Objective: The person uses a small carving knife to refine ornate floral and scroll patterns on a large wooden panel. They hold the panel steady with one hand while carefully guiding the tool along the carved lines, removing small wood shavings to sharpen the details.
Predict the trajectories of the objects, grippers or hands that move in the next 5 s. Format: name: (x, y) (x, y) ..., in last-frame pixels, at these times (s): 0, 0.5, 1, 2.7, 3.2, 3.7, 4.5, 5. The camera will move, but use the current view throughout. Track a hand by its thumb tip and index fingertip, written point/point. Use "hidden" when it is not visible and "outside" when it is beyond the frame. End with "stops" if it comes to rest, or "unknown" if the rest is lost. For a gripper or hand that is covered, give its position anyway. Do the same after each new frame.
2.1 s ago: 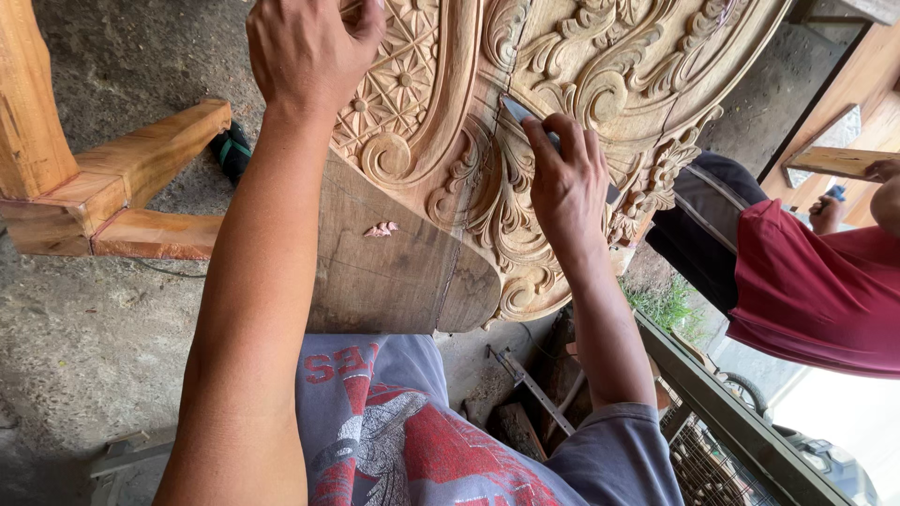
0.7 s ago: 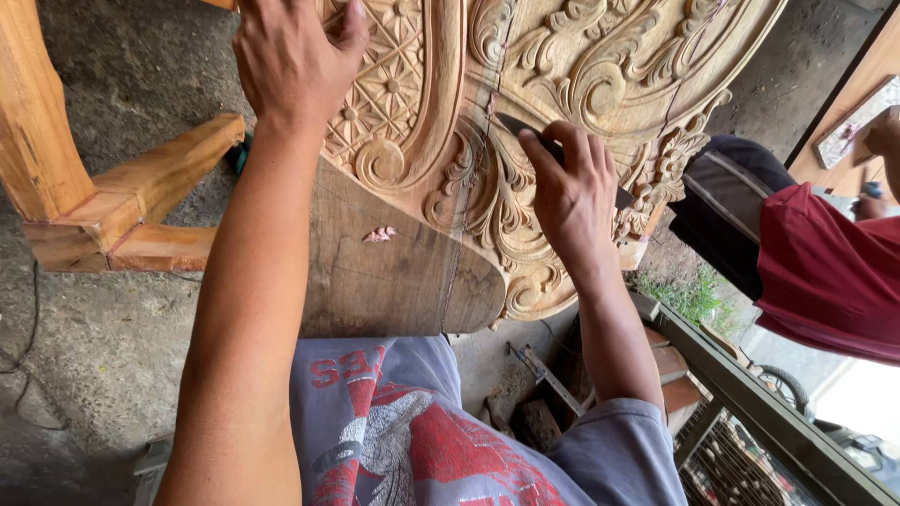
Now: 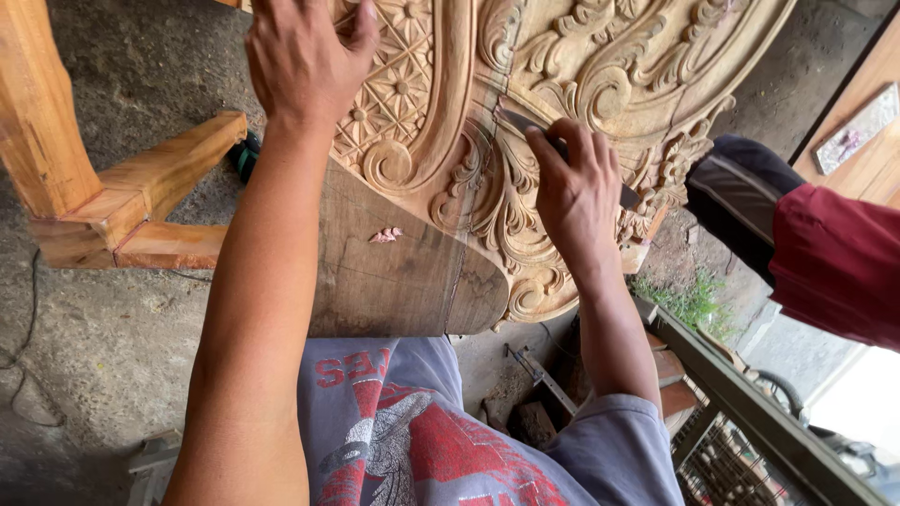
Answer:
small steel carving knife: (565, 155) (563, 144) (557, 141) (557, 138) (551, 146) (544, 169) (581, 159) (584, 169)
left hand: (357, 5)/outside outside outside/(333, 14) outside/(322, 16) outside unknown
right hand: (546, 147)/(531, 129) (546, 136)/(532, 121) (558, 132)/(529, 116) (541, 139)/(518, 118) (536, 165)/(519, 140) (520, 190)/(509, 160) (567, 158)/(547, 140) (563, 160)/(548, 147)

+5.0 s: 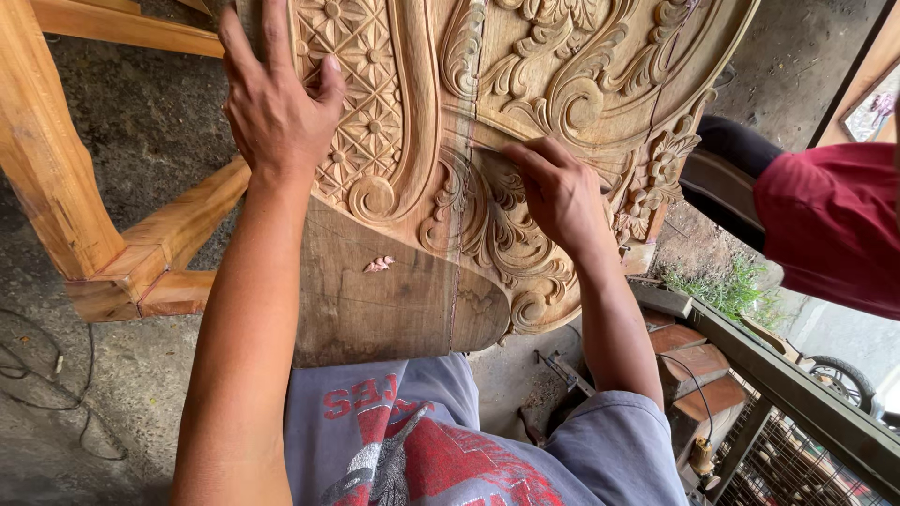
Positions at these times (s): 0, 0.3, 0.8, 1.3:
small steel carving knife: (541, 169) (525, 191) (528, 190) (542, 182)
right hand: (520, 161)/(504, 150) (511, 183)/(498, 165) (516, 193)/(496, 169) (524, 183)/(496, 163)

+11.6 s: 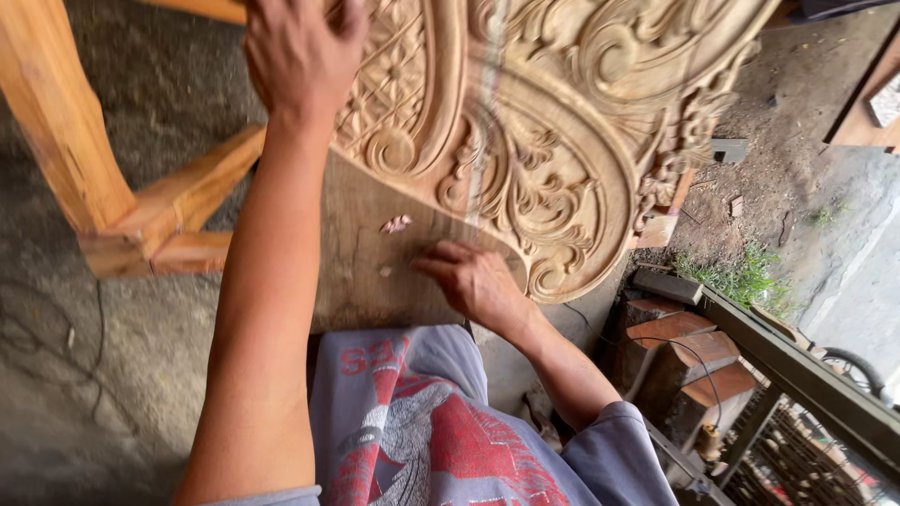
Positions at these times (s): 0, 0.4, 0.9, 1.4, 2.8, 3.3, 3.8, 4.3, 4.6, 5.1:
small steel carving knife: (464, 277) (563, 117) (571, 111) (574, 95) (570, 99) (566, 111) (562, 111) (573, 85) (567, 87) (569, 94)
left hand: outside (346, 1)/outside (339, 5)/outside stops
right hand: (448, 268)/(423, 253) (545, 109)/(537, 85) (554, 96)/(534, 78) (561, 87)/(536, 73) (551, 97)/(535, 78) (548, 99)/(531, 83) (544, 101)/(527, 83) (551, 80)/(528, 64) (548, 86)/(523, 70) (554, 90)/(532, 78)

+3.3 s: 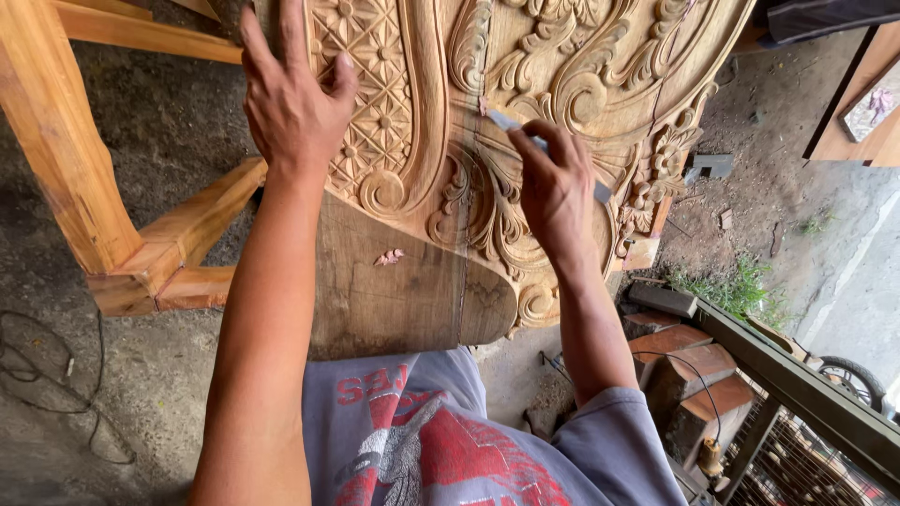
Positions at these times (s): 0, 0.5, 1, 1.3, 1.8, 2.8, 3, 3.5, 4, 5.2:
small steel carving knife: (546, 153) (541, 153) (550, 131) (545, 132) (547, 138) (562, 119) (567, 110) (567, 127) (577, 136) (556, 120)
right hand: (528, 143)/(512, 128) (524, 144)/(508, 129) (530, 125)/(507, 112) (527, 131)/(503, 118) (533, 134)/(512, 124) (531, 118)/(512, 115) (534, 114)/(513, 106) (562, 127)/(521, 121) (544, 131)/(526, 125) (534, 119)/(510, 112)

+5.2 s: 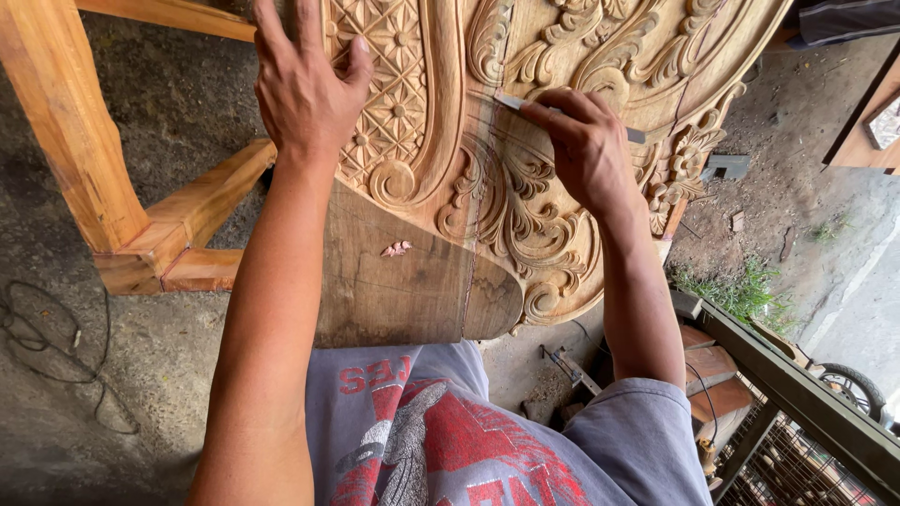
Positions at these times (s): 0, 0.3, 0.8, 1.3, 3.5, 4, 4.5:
small steel carving knife: (570, 118) (575, 140) (561, 132) (563, 144) (436, 276) (564, 306) (618, 221)
right hand: (547, 117)/(523, 109) (558, 127)/(537, 121) (555, 116)/(523, 107) (546, 143)/(524, 124) (425, 274)/(404, 255) (558, 314)/(567, 300) (616, 224)/(615, 206)

